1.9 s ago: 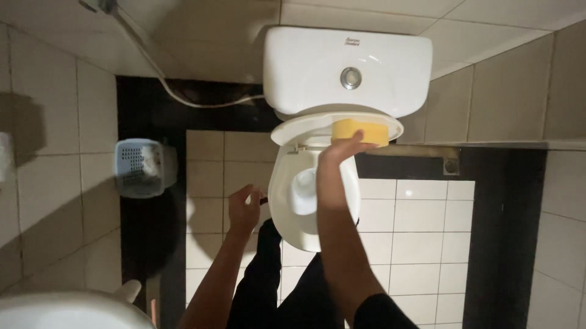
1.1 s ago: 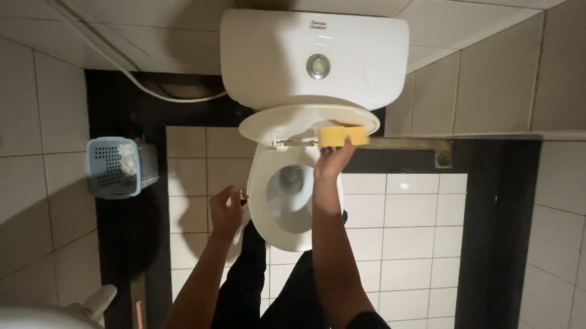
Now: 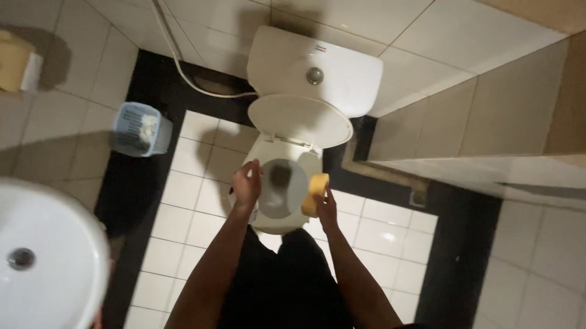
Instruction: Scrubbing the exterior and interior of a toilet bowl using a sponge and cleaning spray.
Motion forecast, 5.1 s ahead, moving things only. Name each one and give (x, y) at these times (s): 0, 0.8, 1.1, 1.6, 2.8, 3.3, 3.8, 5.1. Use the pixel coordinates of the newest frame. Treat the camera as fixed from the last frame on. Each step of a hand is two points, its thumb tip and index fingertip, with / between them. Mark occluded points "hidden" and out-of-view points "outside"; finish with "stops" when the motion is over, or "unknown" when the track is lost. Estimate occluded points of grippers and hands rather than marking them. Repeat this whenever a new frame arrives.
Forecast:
yellow sponge: (315, 194) (316, 189) (290, 116) (313, 142) (318, 234) (292, 124) (298, 171) (267, 240)
white spray bottle: (251, 180) (264, 211) (258, 200) (272, 191) (262, 186) (264, 193) (247, 203) (218, 215)
left hand: (254, 165)/(261, 171) (258, 192)/(270, 201) (252, 184)/(262, 194) (266, 176)/(275, 179) (258, 180)/(266, 182) (259, 187)/(268, 188) (242, 190)/(255, 196) (220, 200)/(226, 207)
right hand: (316, 195)/(328, 185) (318, 197)/(319, 194) (300, 137)/(287, 124) (318, 150)/(312, 147) (324, 245)/(321, 228) (301, 142)/(293, 131) (301, 182)/(297, 166) (276, 248)/(269, 234)

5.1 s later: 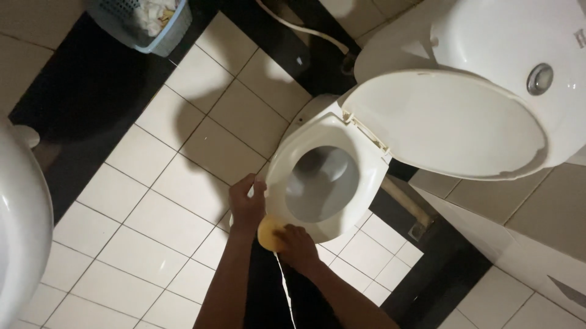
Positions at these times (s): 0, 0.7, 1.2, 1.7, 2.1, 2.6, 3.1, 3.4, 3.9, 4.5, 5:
yellow sponge: (272, 234) (272, 144) (282, 215) (332, 210) (323, 218) (314, 221) (367, 158) (323, 137) (365, 200) (308, 224) (335, 210)
white spray bottle: (247, 201) (240, 202) (251, 216) (272, 236) (269, 241) (277, 241) (272, 229) (270, 227) (275, 229) (273, 233) (257, 238)
left hand: (258, 181)/(262, 193) (262, 177)/(262, 191) (267, 193)/(270, 205) (285, 215)/(288, 228) (295, 218)/(294, 226) (304, 216)/(303, 219) (299, 204)/(297, 210) (290, 204)/(291, 208) (294, 203)/(297, 216) (291, 207)/(294, 220) (274, 209)/(278, 220)
right hand: (282, 248)/(277, 227) (278, 164)/(283, 138) (281, 232)/(286, 210) (324, 227)/(326, 209) (332, 234)/(328, 214) (316, 237)/(320, 215) (364, 178)/(367, 159) (333, 158)/(329, 135) (354, 213)/(361, 193) (307, 229)/(315, 215) (321, 225)/(331, 205)

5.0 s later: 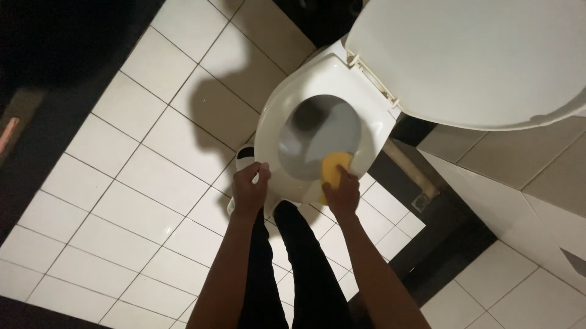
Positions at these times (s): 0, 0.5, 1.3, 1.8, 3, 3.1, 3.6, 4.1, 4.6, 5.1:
yellow sponge: (334, 174) (291, 190) (309, 177) (308, 192) (350, 187) (350, 185) (355, 216) (354, 217) (355, 219) (350, 208)
white spray bottle: (244, 194) (236, 193) (237, 191) (235, 229) (278, 298) (285, 289) (296, 277) (292, 301) (283, 299) (277, 297)
left hand: (263, 164)/(268, 177) (259, 163)/(262, 177) (262, 166)/(262, 175) (282, 193)/(277, 201) (293, 240)/(312, 240) (297, 238)/(311, 245) (315, 232)/(316, 255) (306, 246)/(315, 272) (300, 245)/(306, 270) (292, 241)/(306, 263)
right hand: (318, 188)/(331, 168) (295, 206)/(300, 181) (299, 201)/(311, 176) (306, 198)/(312, 183) (353, 187)/(353, 181) (343, 195)/(355, 184) (341, 231)/(354, 233) (348, 224)/(349, 222) (350, 226)/(353, 226) (368, 209)/(360, 205)

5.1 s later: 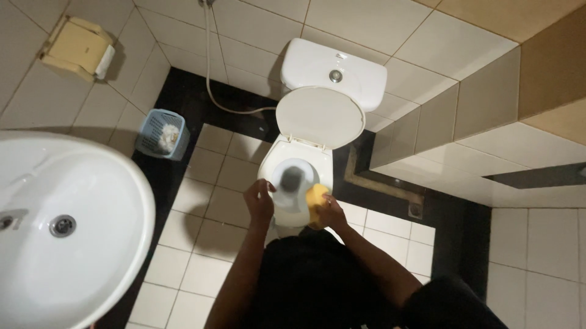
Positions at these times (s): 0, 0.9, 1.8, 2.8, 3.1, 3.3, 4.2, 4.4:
yellow sponge: (317, 203) (348, 122) (305, 137) (330, 190) (333, 191) (333, 191) (341, 210) (346, 211)
white spray bottle: (268, 208) (271, 200) (271, 207) (258, 199) (253, 210) (258, 201) (262, 220) (263, 214)
left hand: (260, 180)/(274, 194) (259, 170)/(275, 181) (256, 176)/(272, 183) (263, 177)/(271, 191) (264, 175)/(269, 189) (269, 181)/(269, 190) (290, 185)/(286, 198) (289, 185)/(284, 195)
right hand: (325, 197)/(322, 200) (357, 117)/(347, 122) (313, 136)/(313, 126) (333, 186)/(333, 187) (334, 189)/(334, 187) (335, 189)/(336, 187) (343, 210)/(345, 205) (349, 213)/(351, 207)

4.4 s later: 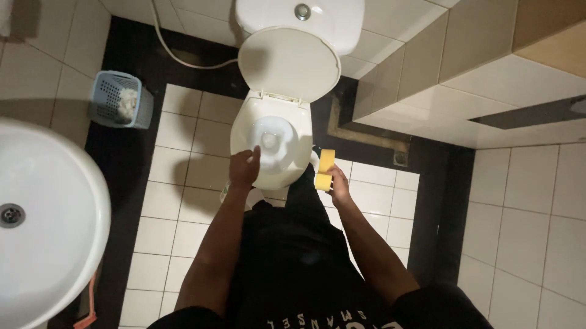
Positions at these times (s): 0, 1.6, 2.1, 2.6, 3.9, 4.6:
yellow sponge: (325, 169) (309, 159) (303, 120) (269, 181) (270, 162) (267, 174)
white spray bottle: (233, 182) (240, 180) (247, 178) (229, 184) (229, 204) (227, 216)
left hand: (259, 148)/(255, 159) (244, 163)/(249, 177) (247, 167)/(254, 179) (221, 171)/(233, 178) (244, 178)/(249, 186) (246, 180)/(248, 189)
right hand: (328, 171)/(330, 164) (314, 161)/(318, 152) (304, 139)/(306, 122) (265, 190)/(270, 173) (269, 177)/(278, 160) (270, 182)/(274, 171)

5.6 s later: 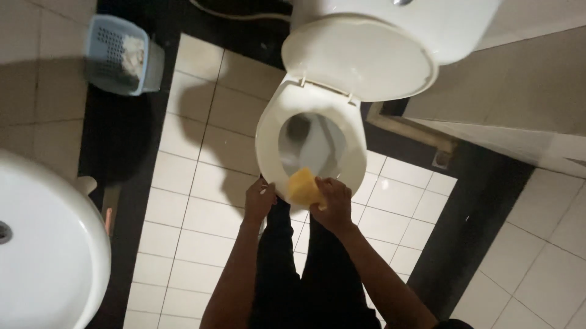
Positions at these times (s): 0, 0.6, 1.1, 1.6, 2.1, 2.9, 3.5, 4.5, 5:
yellow sponge: (304, 188) (341, 160) (363, 95) (396, 28) (346, 131) (317, 212) (323, 271) (311, 244) (311, 243)
white spray bottle: (262, 195) (282, 160) (311, 131) (307, 199) (294, 206) (313, 262) (331, 305) (259, 249) (245, 241)
white toilet seat: (310, 147) (338, 138) (351, 108) (356, 78) stops
left hand: (272, 184)/(272, 189) (295, 141)/(291, 156) (324, 118)/(316, 108) (307, 146)/(325, 168) (284, 167)/(306, 177) (296, 220)/(315, 226) (329, 281)/(338, 278) (279, 237)/(267, 244) (265, 230)/(256, 236)
right hand: (315, 204)/(315, 177) (342, 181)/(358, 156) (365, 127)/(382, 83) (385, 70)/(420, 9) (336, 141)/(370, 107) (305, 224)/(329, 198) (308, 271)/(319, 243) (307, 254)/(321, 235) (311, 251)/(323, 235)

